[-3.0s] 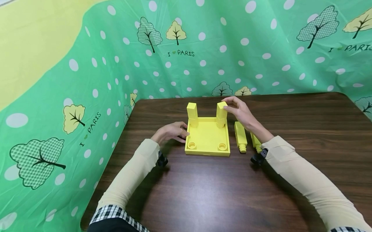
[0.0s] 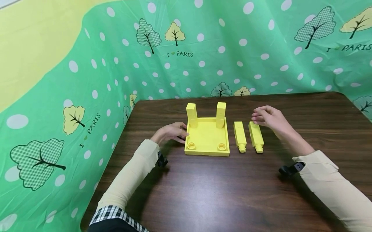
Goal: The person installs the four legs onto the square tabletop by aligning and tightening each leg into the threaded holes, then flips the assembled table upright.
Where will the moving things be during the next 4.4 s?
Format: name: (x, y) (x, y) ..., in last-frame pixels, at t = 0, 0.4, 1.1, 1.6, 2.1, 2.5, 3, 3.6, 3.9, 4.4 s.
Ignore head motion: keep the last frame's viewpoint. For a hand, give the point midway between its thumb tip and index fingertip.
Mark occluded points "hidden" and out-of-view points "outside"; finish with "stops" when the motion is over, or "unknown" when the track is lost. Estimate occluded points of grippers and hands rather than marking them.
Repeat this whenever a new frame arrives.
yellow square table leg: (256, 137) (256, 137) (256, 136) (256, 137) (258, 134) (257, 131) (255, 126) (245, 123) (239, 122) (226, 123)
right hand: (262, 109) (269, 114) (263, 122) (261, 126) (265, 122) (265, 118) (264, 112) (255, 109) (250, 109) (236, 111)

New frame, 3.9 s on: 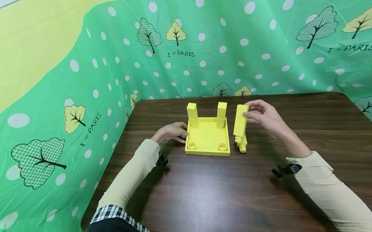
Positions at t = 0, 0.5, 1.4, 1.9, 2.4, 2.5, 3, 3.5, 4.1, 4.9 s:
yellow square table leg: (240, 122) (227, 123) (202, 131) (192, 132) (190, 137) stops
right hand: (251, 109) (237, 111) (211, 122) (200, 126) (197, 132) (197, 132) (195, 125) (195, 127) (197, 124) (194, 127)

